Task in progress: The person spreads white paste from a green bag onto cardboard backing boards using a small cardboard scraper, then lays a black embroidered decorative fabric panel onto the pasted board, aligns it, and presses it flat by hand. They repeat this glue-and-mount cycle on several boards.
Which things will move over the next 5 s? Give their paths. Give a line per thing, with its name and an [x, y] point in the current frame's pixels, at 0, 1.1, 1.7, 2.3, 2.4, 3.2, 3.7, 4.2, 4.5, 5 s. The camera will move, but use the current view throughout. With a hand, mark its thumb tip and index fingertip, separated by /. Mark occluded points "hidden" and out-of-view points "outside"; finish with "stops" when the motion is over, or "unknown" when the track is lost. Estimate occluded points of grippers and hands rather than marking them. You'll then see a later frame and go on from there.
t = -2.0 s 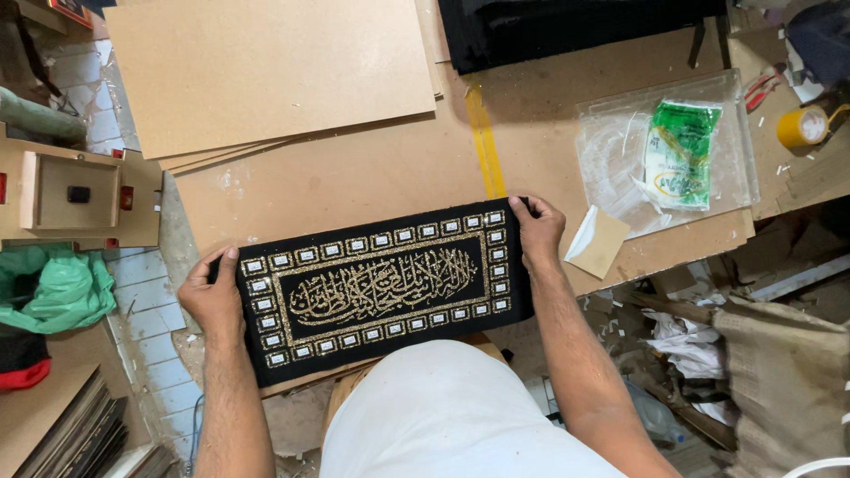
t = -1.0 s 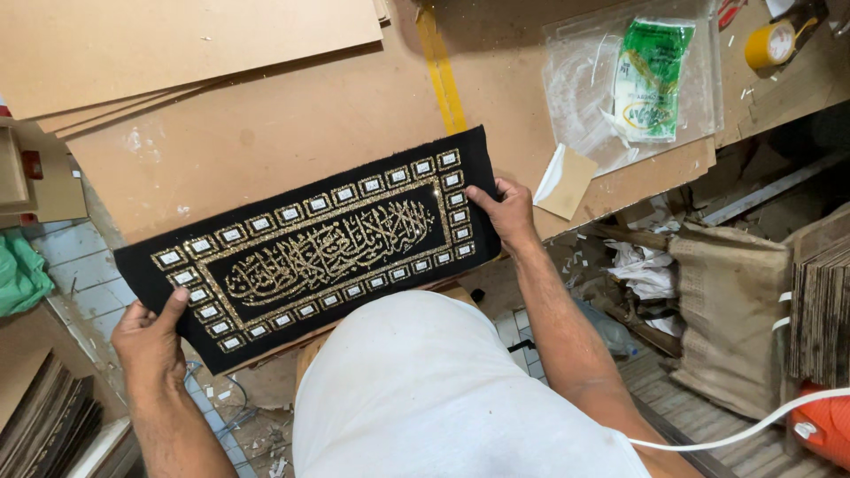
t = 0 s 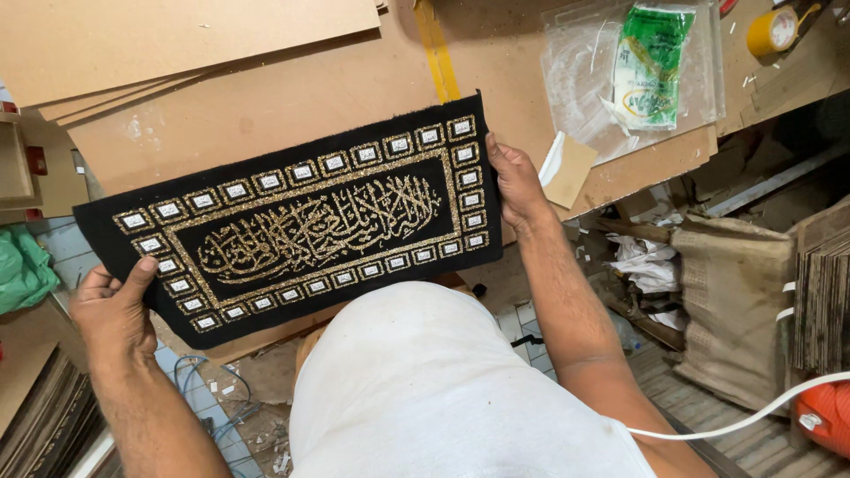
black fabric panel with gold calligraphy: [312, 228] [319, 208] stops
small cardboard scraper with white paste: [567, 170] [567, 170] [567, 170] [644, 124] [648, 116] [617, 155] [595, 163] [582, 164] [607, 189] outside
left hand: [149, 261]/[130, 255] [263, 219]/[199, 186] [257, 226]/[196, 196] [386, 236]/[345, 220] [412, 244]/[371, 228] [434, 248]/[388, 227] [437, 248]/[390, 226] [438, 250]/[391, 225] [495, 261]/[453, 227] outside
right hand: [491, 137]/[466, 149] [395, 177]/[423, 120] [577, 176]/[614, 172] [646, 150]/[651, 133] [646, 141]/[654, 124] [633, 155]/[630, 146] [615, 164]/[606, 159] [603, 164]/[587, 161] [611, 203]/[596, 208] outside

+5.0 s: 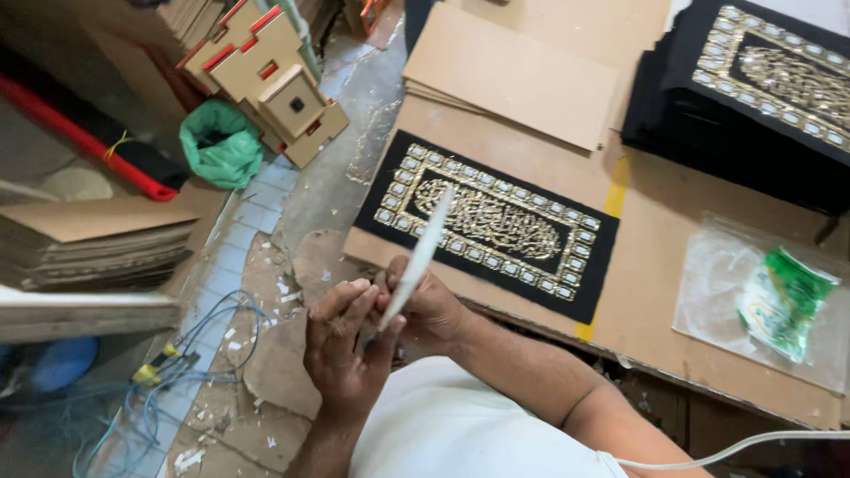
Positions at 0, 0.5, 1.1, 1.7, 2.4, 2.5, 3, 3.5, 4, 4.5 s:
small cardboard scraper with white paste: [416, 258] [196, 236] [22, 90] outside outside outside outside hidden hidden hidden
left hand: [406, 319]/[372, 289] [190, 285]/[192, 282] [22, 118]/[28, 113] outside outside outside outside unknown
right hand: [404, 290]/[393, 280] [221, 263]/[212, 250] [295, 133]/[305, 121] outside outside outside outside outside outside outside/[361, 7]

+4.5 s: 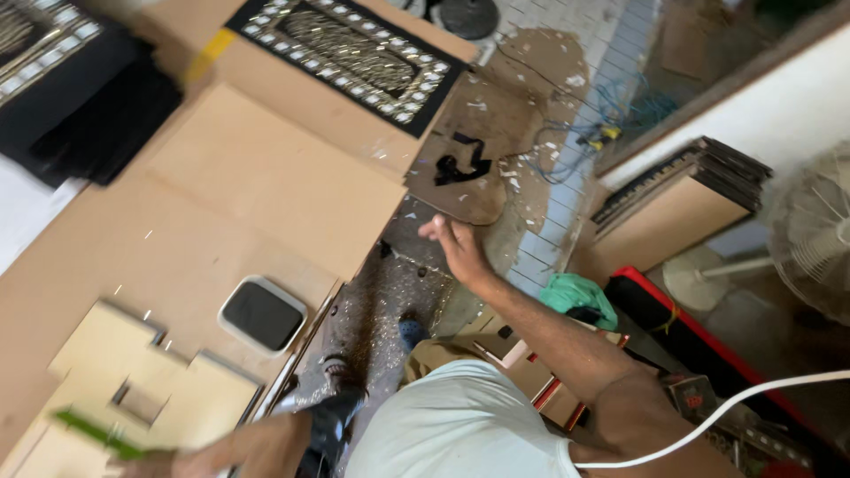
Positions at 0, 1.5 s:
left hand: [329, 382]/[326, 382] [409, 26]/[367, 28]
right hand: [440, 219]/[424, 232] [547, 13]/[542, 24]

